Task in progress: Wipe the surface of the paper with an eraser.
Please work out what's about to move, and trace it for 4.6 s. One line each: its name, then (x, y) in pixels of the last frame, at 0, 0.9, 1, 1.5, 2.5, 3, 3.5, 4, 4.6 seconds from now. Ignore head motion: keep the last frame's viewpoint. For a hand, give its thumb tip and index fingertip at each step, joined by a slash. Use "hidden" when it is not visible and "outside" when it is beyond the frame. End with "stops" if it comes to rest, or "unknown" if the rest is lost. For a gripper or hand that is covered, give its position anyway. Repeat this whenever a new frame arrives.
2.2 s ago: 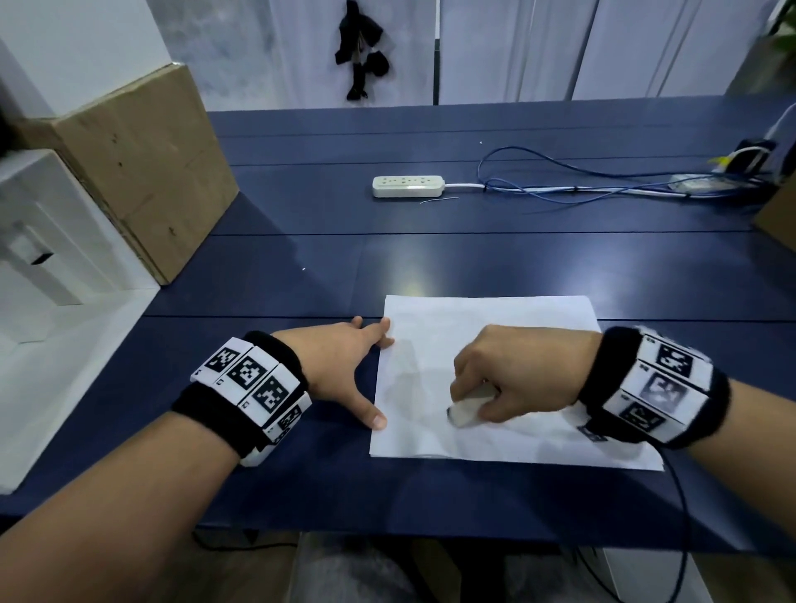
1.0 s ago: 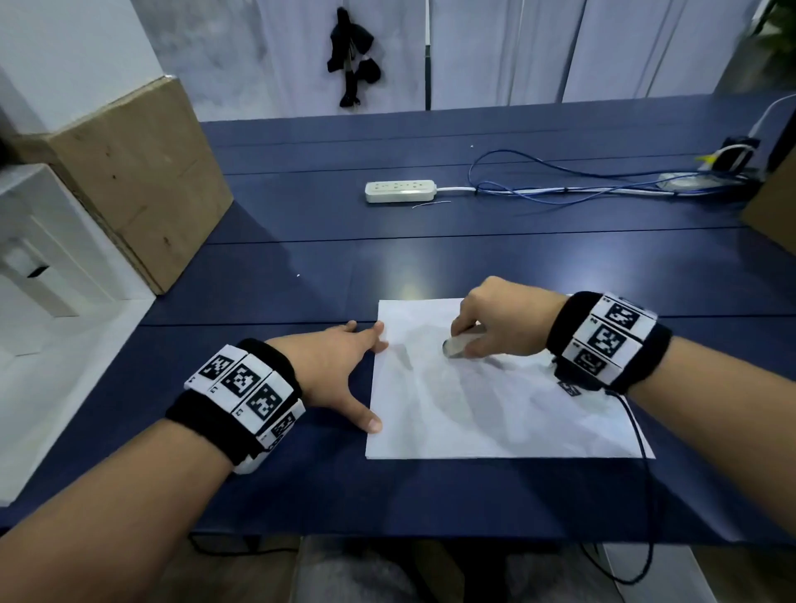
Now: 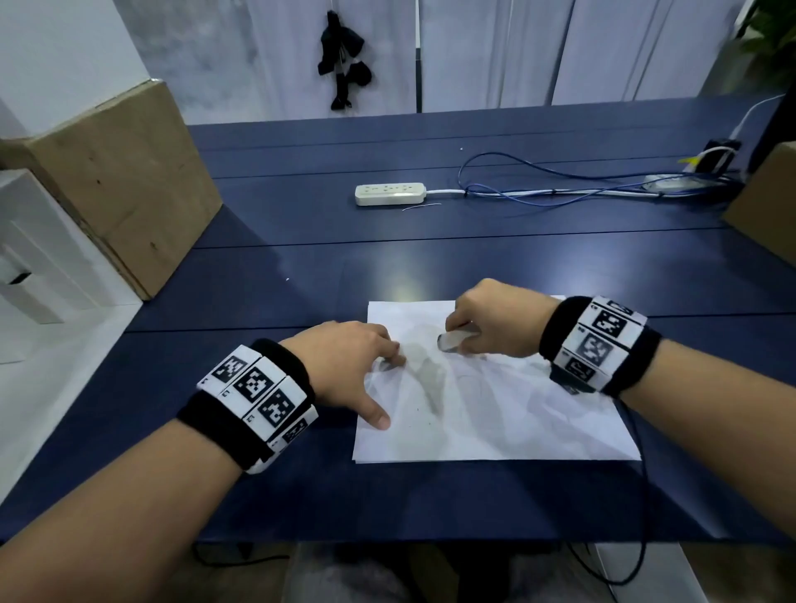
white eraser: (454, 339) (451, 343) (450, 355) (451, 371) (457, 410) (461, 418) (468, 414) (464, 415) (456, 343)
right hand: (457, 346)/(461, 346) (442, 351)/(462, 350) (446, 356)/(462, 359) (452, 373)/(460, 376) (462, 409)/(465, 404) (462, 429)/(460, 424) (468, 418)/(461, 411) (467, 418)/(456, 409) (453, 348)/(476, 351)

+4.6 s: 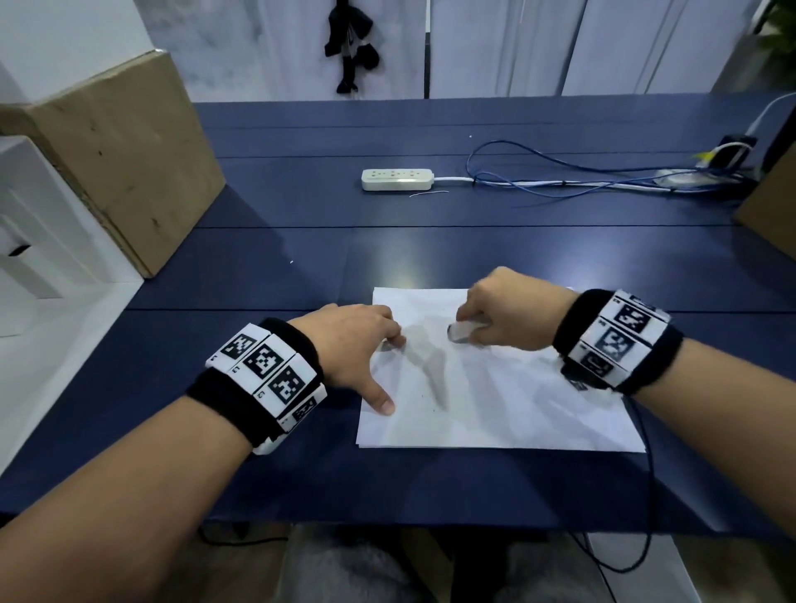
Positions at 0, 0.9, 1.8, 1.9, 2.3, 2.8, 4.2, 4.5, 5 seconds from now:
white eraser: (463, 331) (465, 340) (470, 362) (472, 330) (471, 347) (472, 341) (480, 331) (489, 406) (489, 390)
right hand: (459, 336)/(482, 340) (459, 346)/(473, 345) (463, 369)/(475, 364) (463, 333)/(486, 338) (467, 353)/(479, 353) (464, 351)/(478, 349) (471, 341)/(491, 341) (492, 414)/(480, 406) (487, 396)/(482, 386)

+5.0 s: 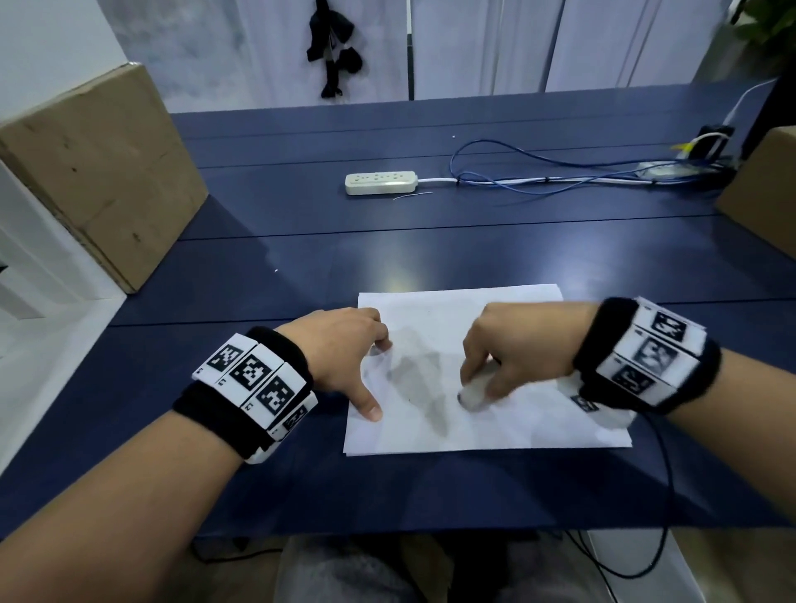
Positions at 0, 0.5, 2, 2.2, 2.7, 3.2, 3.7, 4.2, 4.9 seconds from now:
white eraser: (475, 392) (470, 364) (476, 337) (494, 413) (493, 404) (483, 379) (480, 358) (480, 344) (492, 418)
right hand: (473, 398)/(468, 388) (466, 372)/(472, 365) (472, 342)/(494, 347) (497, 425)/(489, 415) (497, 410)/(489, 405) (482, 384)/(480, 378) (475, 373)/(474, 361) (472, 359)/(483, 351) (498, 426)/(479, 417)

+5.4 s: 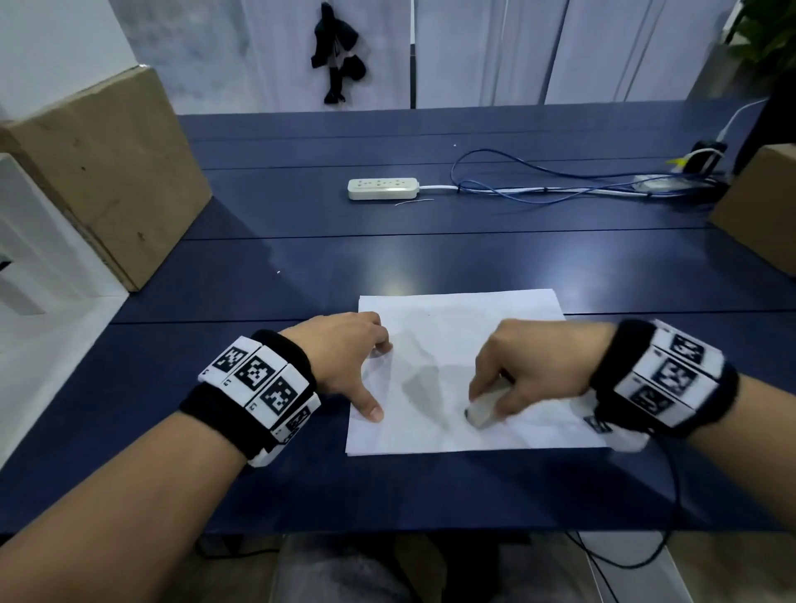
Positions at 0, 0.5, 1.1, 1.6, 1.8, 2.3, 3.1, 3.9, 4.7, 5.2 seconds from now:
white eraser: (484, 409) (477, 357) (480, 347) (493, 393) (491, 392) (539, 308) (504, 334) (503, 348) (503, 345) (508, 342)
left hand: (378, 417)/(381, 354) (380, 418)/(383, 353) (379, 418)/(384, 350) (387, 393)/(389, 351) (392, 333)/(401, 338) (469, 333)/(467, 300) (462, 353)/(452, 314) (460, 353)/(447, 317) stops
right hand: (485, 415)/(472, 404) (468, 368)/(483, 364) (473, 352)/(489, 353) (500, 400)/(498, 399) (498, 400)/(485, 393) (538, 318)/(530, 312) (502, 338)/(492, 331) (506, 357)/(494, 350) (513, 352)/(496, 344) (511, 349)/(497, 341)

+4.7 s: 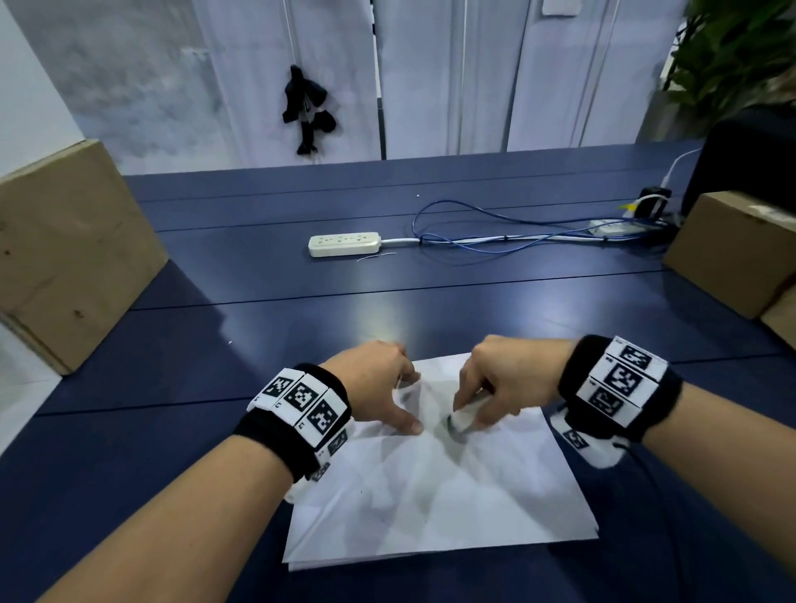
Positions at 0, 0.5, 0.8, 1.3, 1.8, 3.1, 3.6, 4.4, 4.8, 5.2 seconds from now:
white eraser: (465, 416) (469, 413) (467, 404) (470, 429) (466, 411) (474, 414) (466, 397) (481, 419) (476, 414) (469, 390)
left hand: (418, 429)/(402, 388) (418, 429)/(403, 388) (419, 429)/(407, 385) (420, 427)/(405, 386) (414, 445)/(409, 388) (417, 426)/(401, 393) stops
right hand: (475, 425)/(458, 414) (472, 423)/(459, 411) (471, 412)/(453, 400) (477, 436)/(458, 427) (469, 421)/(456, 407) (478, 425)/(462, 410) (470, 404)/(460, 392) (485, 434)/(465, 416) (474, 421)/(462, 406) (471, 400)/(461, 390)

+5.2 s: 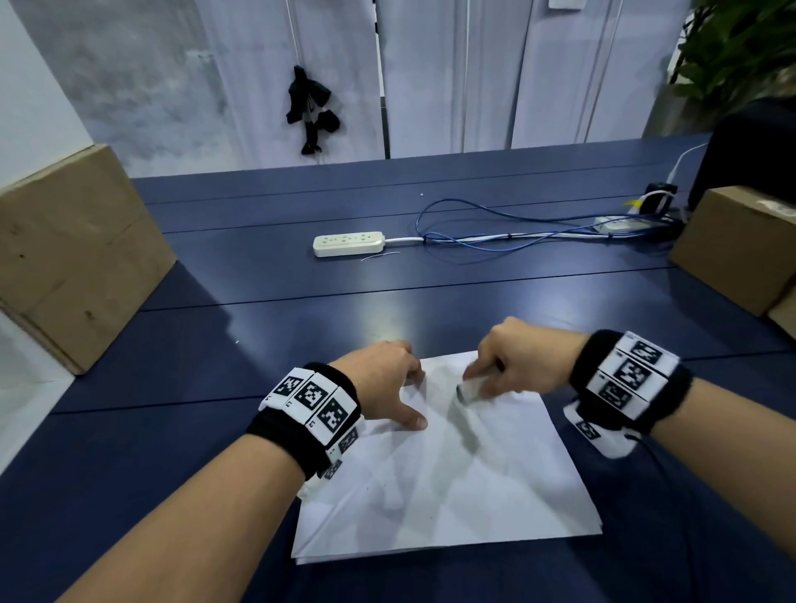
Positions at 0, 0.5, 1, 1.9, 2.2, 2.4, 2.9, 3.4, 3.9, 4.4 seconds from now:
white eraser: (473, 388) (491, 414) (491, 417) (494, 416) (485, 392) (479, 371) (480, 350) (482, 356) (485, 369) (498, 400)
right hand: (475, 398)/(465, 388) (491, 423)/(481, 411) (495, 427)/(477, 412) (498, 424)/(482, 410) (487, 399)/(478, 390) (477, 383)/(475, 378) (471, 362)/(474, 356) (480, 365)/(473, 360) (484, 378)/(480, 371) (503, 403)/(490, 396)

